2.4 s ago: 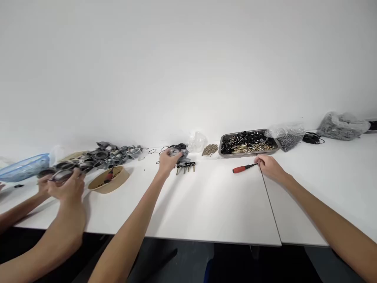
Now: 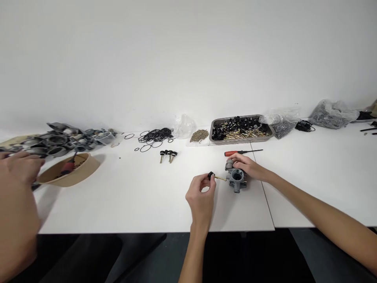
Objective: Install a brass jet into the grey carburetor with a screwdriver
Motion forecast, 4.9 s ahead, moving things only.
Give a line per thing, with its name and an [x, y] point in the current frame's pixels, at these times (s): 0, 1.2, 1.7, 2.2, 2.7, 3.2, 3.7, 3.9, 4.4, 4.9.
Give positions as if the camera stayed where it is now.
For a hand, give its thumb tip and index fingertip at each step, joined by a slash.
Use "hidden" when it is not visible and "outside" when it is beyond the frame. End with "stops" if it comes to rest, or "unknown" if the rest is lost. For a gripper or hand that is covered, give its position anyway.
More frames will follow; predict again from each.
brass shaft with black lever: [214, 176] [227, 178] stops
left hand: [212, 176]/[209, 176] [224, 180]/[224, 179] [224, 179]/[225, 178] [222, 179]/[226, 177] [222, 180]/[223, 177] [225, 180]/[227, 175] [232, 188]/[229, 174] [230, 187]/[224, 171] [218, 164]/[219, 167] [231, 155]/[231, 155]

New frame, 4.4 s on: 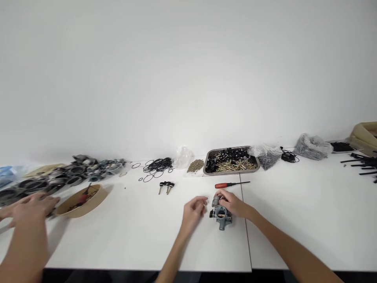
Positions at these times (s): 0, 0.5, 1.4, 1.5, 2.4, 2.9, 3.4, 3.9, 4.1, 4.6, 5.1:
left hand: [206, 199]/[209, 201] [222, 187]/[222, 187] [219, 189]/[220, 187] [219, 188]/[220, 187] [218, 188]/[219, 187] [219, 189]/[219, 187] [220, 188]/[221, 186] [221, 187]/[221, 186] stops
right hand: [219, 202]/[215, 200] [218, 200]/[215, 197] [238, 162]/[236, 162] [240, 162]/[239, 162] [248, 168]/[245, 168] [248, 171]/[246, 170] [250, 172]/[248, 170] [245, 167]/[246, 166] [246, 163]/[247, 161] [245, 163]/[245, 160] [243, 163]/[242, 161]

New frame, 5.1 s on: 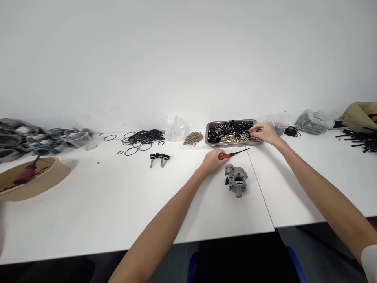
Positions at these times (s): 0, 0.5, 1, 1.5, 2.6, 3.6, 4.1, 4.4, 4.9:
red-handled screwdriver: [230, 155] [229, 154] [229, 154] [218, 143] [174, 139] [174, 137] [205, 143] [211, 146] [221, 139]
round brass valve plate: [252, 132] [242, 160] [238, 178] hidden hidden [237, 180] stops
left hand: [227, 157]/[225, 157] [227, 157]/[225, 157] [226, 157]/[225, 157] [218, 136]/[215, 139] [175, 131]/[172, 137] [174, 130]/[171, 136] [204, 134]/[202, 140] [210, 137]/[208, 142] [225, 133]/[220, 136]
right hand: [251, 134]/[249, 132] [242, 156]/[242, 156] [239, 176]/[237, 172] [236, 179]/[235, 176] [236, 178]/[232, 175] [236, 162]/[232, 160] [235, 160]/[234, 155] [234, 162]/[235, 162] [236, 161]/[237, 161]

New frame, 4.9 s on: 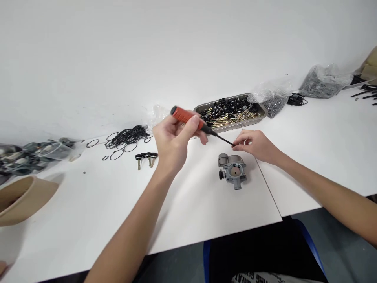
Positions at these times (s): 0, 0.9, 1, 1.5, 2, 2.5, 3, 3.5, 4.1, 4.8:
red-handled screwdriver: [201, 126] [208, 105] [205, 104] [211, 130] [215, 131] [225, 132] [222, 137] [223, 136] [223, 132] [230, 135]
tiny brass screw: [233, 145] [236, 138] [233, 140] [221, 165] [222, 165] [225, 170] [227, 177] stops
left hand: [204, 116]/[200, 122] [217, 99]/[215, 100] [216, 102]/[216, 99] [224, 132]/[221, 125] [229, 132]/[228, 130] [236, 118]/[248, 90] [234, 126]/[246, 108] [228, 124]/[228, 77] [249, 134]/[227, 106] [246, 145]/[244, 100]
right hand: [231, 148]/[233, 148] [234, 142]/[237, 141] [232, 145]/[236, 143] [235, 166]/[225, 162] [235, 165]/[225, 162] [235, 166]/[226, 164] [234, 167]/[226, 162] [241, 63]/[232, 68] [203, 97]/[231, 110] [209, 103]/[250, 103]

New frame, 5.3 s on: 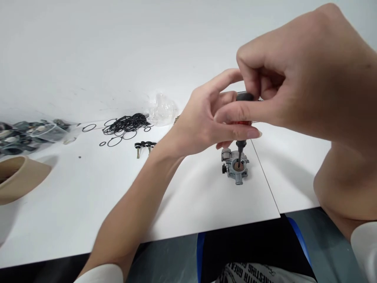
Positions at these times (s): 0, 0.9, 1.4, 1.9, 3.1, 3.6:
grey carburetor body: [236, 166] [241, 166] [245, 167] [252, 177] hidden outside
red-handled screwdriver: [242, 130] [245, 131] [249, 133] [245, 137] [205, 143] [212, 141]
brass shaft with black lever: [224, 168] [224, 168] [232, 159] [247, 161] hidden hidden
round brass valve plate: [239, 166] [241, 168] [243, 168] [246, 174] hidden hidden
left hand: [260, 136]/[258, 99] [264, 133]/[262, 107] [268, 133]/[262, 112] [260, 131]/[274, 110] [195, 133]/[194, 132] [206, 141]/[201, 138]
right hand: [228, 107]/[272, 102] [250, 100]/[258, 114] unknown

